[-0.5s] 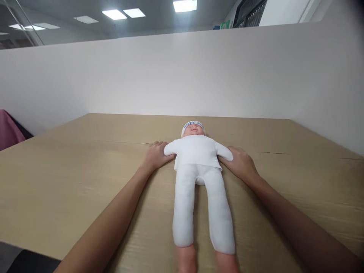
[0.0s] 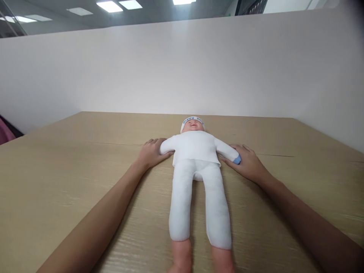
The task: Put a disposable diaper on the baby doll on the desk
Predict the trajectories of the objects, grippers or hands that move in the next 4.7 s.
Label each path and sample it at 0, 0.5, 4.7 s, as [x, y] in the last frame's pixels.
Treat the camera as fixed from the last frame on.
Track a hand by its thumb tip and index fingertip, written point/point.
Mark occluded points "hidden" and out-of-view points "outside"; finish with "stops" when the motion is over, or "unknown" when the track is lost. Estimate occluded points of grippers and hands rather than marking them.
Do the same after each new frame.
baby doll in white outfit: [196, 157] [196, 156] [200, 169]
left hand: [172, 153]/[167, 142] [163, 154]/[161, 143] unknown
right hand: [223, 159]/[225, 150] [233, 159]/[231, 148] outside

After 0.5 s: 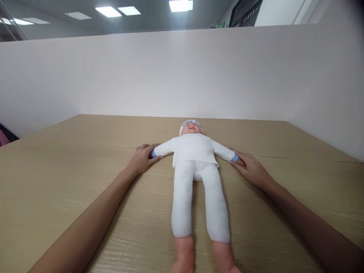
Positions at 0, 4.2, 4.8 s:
baby doll in white outfit: [195, 158] [199, 170] [199, 170]
right hand: [230, 161]/[228, 150] outside outside

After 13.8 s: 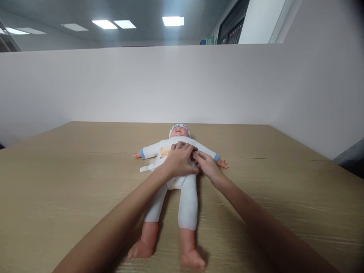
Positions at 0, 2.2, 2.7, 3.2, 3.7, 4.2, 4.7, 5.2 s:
left hand: [197, 168]/[197, 153] [147, 158]/[145, 155] [160, 152]/[160, 146] [163, 151]/[164, 148] [164, 150]/[163, 155] [156, 157]/[159, 158] [170, 191]/[164, 186] [171, 187]/[164, 189]
right hand: [191, 152]/[193, 160] [160, 160]/[157, 170] [173, 148]/[167, 151] [165, 152]/[171, 156] [170, 153]/[175, 155] [178, 161]/[171, 159] [188, 195]/[186, 193] [181, 196]/[180, 188]

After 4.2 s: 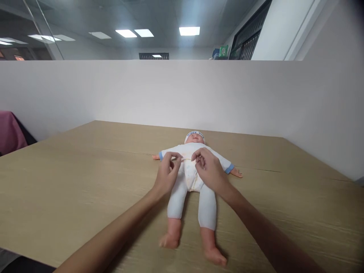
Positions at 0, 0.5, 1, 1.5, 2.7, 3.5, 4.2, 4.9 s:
white disposable diaper: [192, 173] [195, 173] [195, 171] [196, 171] [196, 171] [196, 172] [196, 176] [197, 178]
left hand: [180, 159]/[181, 160] [190, 191]/[184, 186] [191, 188]/[184, 189] [190, 184]/[187, 186] [191, 180]/[184, 173] [190, 182]/[187, 180] [193, 183]/[187, 183] [192, 184]/[184, 186]
right hand: [200, 165]/[194, 162] [205, 197]/[204, 195] [200, 197]/[198, 190] [199, 194]/[198, 194] [201, 193]/[199, 185] [197, 200]/[201, 187] [205, 187]/[210, 187] [205, 190]/[205, 192]

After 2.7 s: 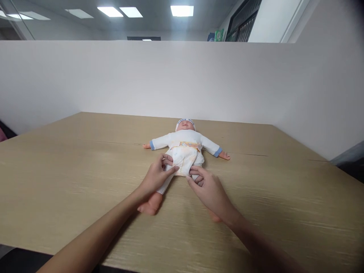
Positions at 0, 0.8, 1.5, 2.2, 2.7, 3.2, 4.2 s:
left hand: [179, 167]/[173, 161] [178, 168]/[175, 167] [181, 169]/[175, 169] [179, 170]/[173, 172] [178, 169]/[178, 166] [178, 169]/[177, 167] [177, 165]/[170, 163]
right hand: [189, 178]/[187, 171] [185, 185]/[189, 173] [192, 172]/[198, 172] [192, 175]/[193, 177] [190, 177]/[192, 176] [191, 175]/[191, 176] [195, 176]/[196, 173]

